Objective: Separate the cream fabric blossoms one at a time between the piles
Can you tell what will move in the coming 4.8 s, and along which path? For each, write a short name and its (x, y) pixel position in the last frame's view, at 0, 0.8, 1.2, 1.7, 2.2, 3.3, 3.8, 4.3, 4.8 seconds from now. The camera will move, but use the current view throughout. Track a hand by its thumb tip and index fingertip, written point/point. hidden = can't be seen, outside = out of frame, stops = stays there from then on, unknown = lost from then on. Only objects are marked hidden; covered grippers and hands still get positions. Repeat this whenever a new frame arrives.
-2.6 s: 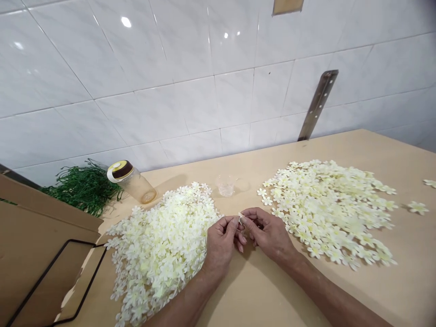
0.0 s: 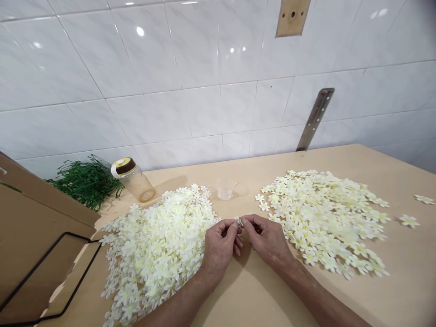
cream fabric blossom: (240, 222) (249, 211) (253, 211) (240, 222) (237, 222) (243, 229) (253, 211) (253, 213) (247, 222)
cream fabric blossom: hidden (240, 222) (240, 223) (238, 225) hidden (241, 232) (242, 226) (247, 232) (238, 241)
left hand: (240, 221)/(242, 229) (239, 224)/(239, 231) (239, 225)/(240, 231) (240, 229)/(236, 226) (237, 220)/(238, 226) (239, 223)/(239, 230) (241, 221)/(240, 230) (246, 224)/(247, 232) (230, 213)/(229, 218)
right hand: (246, 220)/(241, 225) (256, 209)/(254, 214) (257, 209)/(257, 213) (248, 222)/(247, 223) (246, 227)/(240, 225) (245, 222)/(251, 236) (258, 210)/(261, 220) (258, 211)/(261, 221) (252, 219)/(253, 232)

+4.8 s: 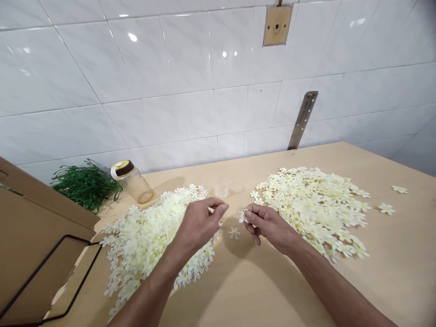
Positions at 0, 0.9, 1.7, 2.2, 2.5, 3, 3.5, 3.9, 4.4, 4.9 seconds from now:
left hand: (227, 208)/(226, 213) (230, 208)/(230, 211) (233, 213)/(233, 220) (238, 214)/(236, 219) (240, 216)/(237, 221) (239, 216)/(236, 226) (232, 208)/(230, 225) (236, 210)/(231, 227) (232, 207)/(226, 224) (229, 216)/(228, 211)
right hand: (247, 213)/(249, 225) (242, 214)/(244, 226) (239, 218)/(240, 228) (239, 219)/(242, 232) (239, 220)/(242, 232) (239, 218)/(244, 231) (241, 218)/(240, 214) (238, 220)/(236, 222) (245, 209)/(245, 219) (264, 198)/(261, 196)

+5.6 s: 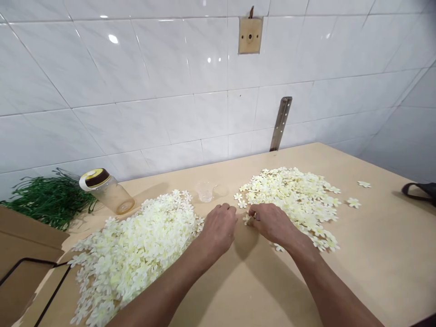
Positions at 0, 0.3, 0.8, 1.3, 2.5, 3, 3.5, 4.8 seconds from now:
left hand: (234, 219)/(235, 222) (240, 208)/(242, 208) (255, 209)/(252, 209) (279, 237)/(276, 230) (252, 214)/(249, 212) (261, 236)/(265, 229) (255, 227)/(258, 228) (228, 216)/(229, 214)
right hand: (254, 222)/(252, 221) (261, 213)/(261, 214) (267, 198)/(270, 205) (275, 192)/(275, 198) (263, 200)/(260, 203) (266, 198)/(262, 202) (262, 201)/(260, 205) (232, 211)/(231, 223)

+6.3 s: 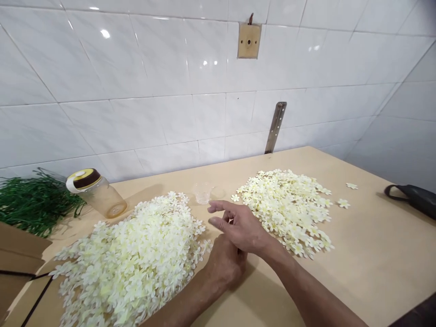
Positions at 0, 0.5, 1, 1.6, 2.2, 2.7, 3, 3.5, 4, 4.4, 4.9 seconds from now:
left hand: (243, 248)/(249, 246) (242, 245)/(248, 250) (243, 227)/(244, 234) (234, 217)/(233, 226) (226, 211)/(227, 223) (229, 214)/(229, 227) (232, 218)/(231, 229) (224, 211)/(226, 221) (229, 214)/(228, 224) (227, 212)/(230, 222) (230, 215)/(231, 226)
right hand: (216, 217)/(211, 207) (265, 213)/(262, 204) (253, 207)/(254, 202) (236, 222)/(230, 226) (230, 222)/(228, 211) (230, 223)/(227, 214) (230, 219)/(228, 219) (232, 218)/(226, 212) (227, 219)/(230, 224) (232, 215)/(230, 212) (232, 221)/(227, 218)

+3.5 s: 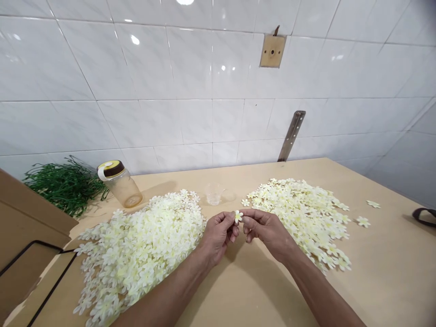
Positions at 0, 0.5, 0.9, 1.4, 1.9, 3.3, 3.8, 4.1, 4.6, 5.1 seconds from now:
cream fabric blossom: (238, 216) (240, 222) (243, 213) (243, 217) (241, 215) (244, 218) (245, 223) (244, 218) (243, 221) (243, 215)
left hand: (237, 212)/(237, 223) (241, 216)/(239, 226) (240, 213)/(242, 224) (243, 217)/(242, 228) (240, 215)/(241, 223) (243, 218)/(240, 221) (244, 223)/(241, 227) (244, 217)/(243, 220) (244, 221)/(243, 225) (242, 215)/(245, 221)
right hand: (245, 220)/(238, 214) (240, 220)/(241, 226) (244, 217)/(242, 214) (244, 223)/(239, 219) (243, 218)/(238, 217) (248, 218)/(245, 217) (243, 225)/(245, 226) (247, 220)/(242, 218) (247, 224)/(246, 223) (245, 219)/(246, 218)

